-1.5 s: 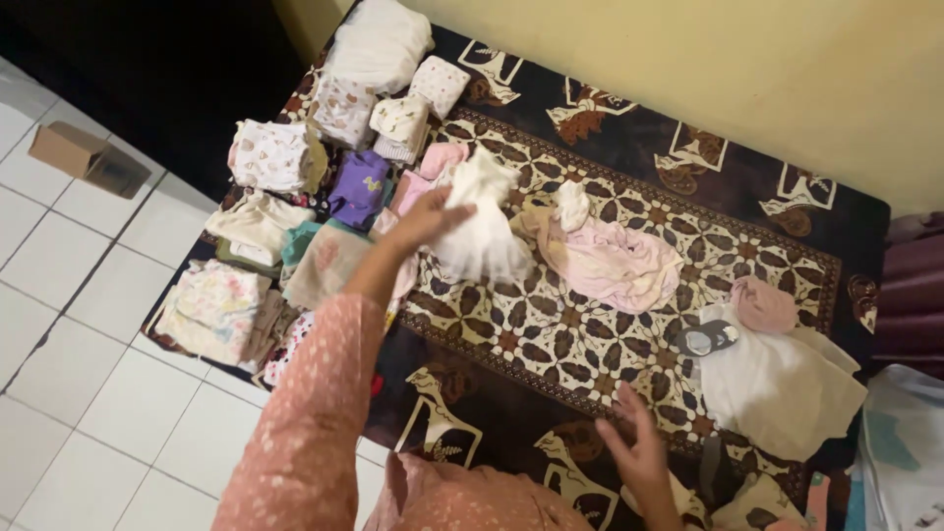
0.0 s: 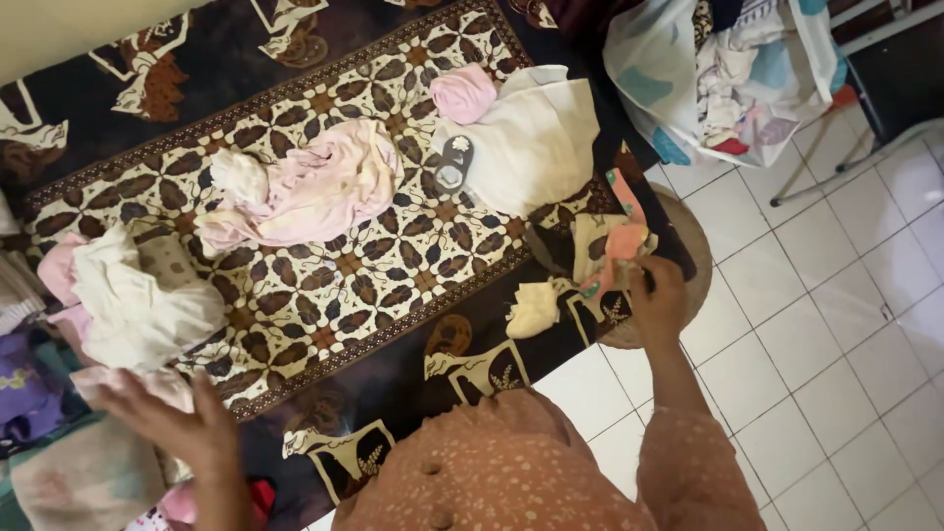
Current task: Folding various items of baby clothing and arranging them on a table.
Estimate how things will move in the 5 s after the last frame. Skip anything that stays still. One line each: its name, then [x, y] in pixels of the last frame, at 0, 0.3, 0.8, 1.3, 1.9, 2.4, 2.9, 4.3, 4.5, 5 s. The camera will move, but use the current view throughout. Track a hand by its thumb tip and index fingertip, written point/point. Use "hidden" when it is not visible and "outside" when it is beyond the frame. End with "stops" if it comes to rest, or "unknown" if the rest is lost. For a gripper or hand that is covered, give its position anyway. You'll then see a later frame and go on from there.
pink headband with teal bow: [627, 236] [630, 227] [668, 213] [630, 153] [500, 204] stops
cream baby garment with dark and red print: [596, 251] [596, 251] [596, 251] [596, 251] [607, 232] [531, 287] [381, 351] [382, 341] [401, 338] [433, 305]
left hand: [201, 372]/[119, 372] [303, 395]/[237, 378] [331, 412]/[292, 385] [340, 405]/[308, 376] [339, 408]/[307, 379] [397, 379]/[387, 342] [370, 361]/[367, 343] [294, 396]/[308, 380] [330, 388]/[337, 377] [416, 397]/[415, 380]
right hand: [629, 271]/[637, 260] [598, 277]/[608, 246] [687, 225]/[683, 216] [653, 170]/[659, 145] [613, 264]/[603, 235] [565, 269]/[543, 261] [382, 390]/[366, 324] [436, 284]/[429, 279] [438, 282]/[431, 280] [433, 242]/[423, 238]

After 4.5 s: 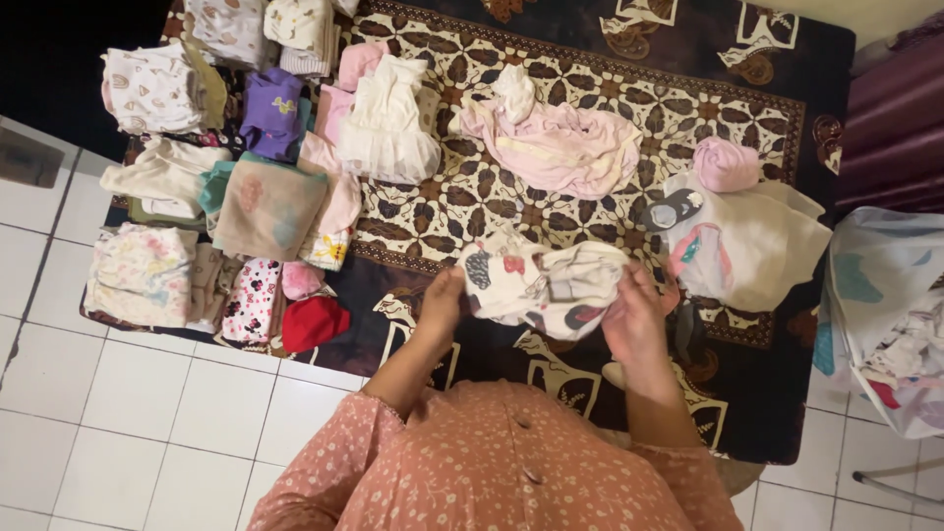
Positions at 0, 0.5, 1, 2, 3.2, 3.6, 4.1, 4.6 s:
cream baby garment with dark and red print: [540, 283] [601, 284] [589, 299] [581, 284] [505, 282] [502, 292] stops
left hand: [460, 271]/[469, 267] [520, 337]/[530, 324] [546, 291]/[542, 202] [446, 238]/[456, 210] [429, 355]/[424, 342] [452, 289]/[445, 279] [459, 248]/[457, 232] [474, 251]/[472, 241]
right hand: [625, 271]/[620, 264] [680, 242]/[670, 230] [610, 291]/[600, 254] [733, 274]/[735, 256] [564, 315]/[578, 305] [555, 302]/[569, 299] [568, 276]/[568, 268] [568, 280]/[577, 274]

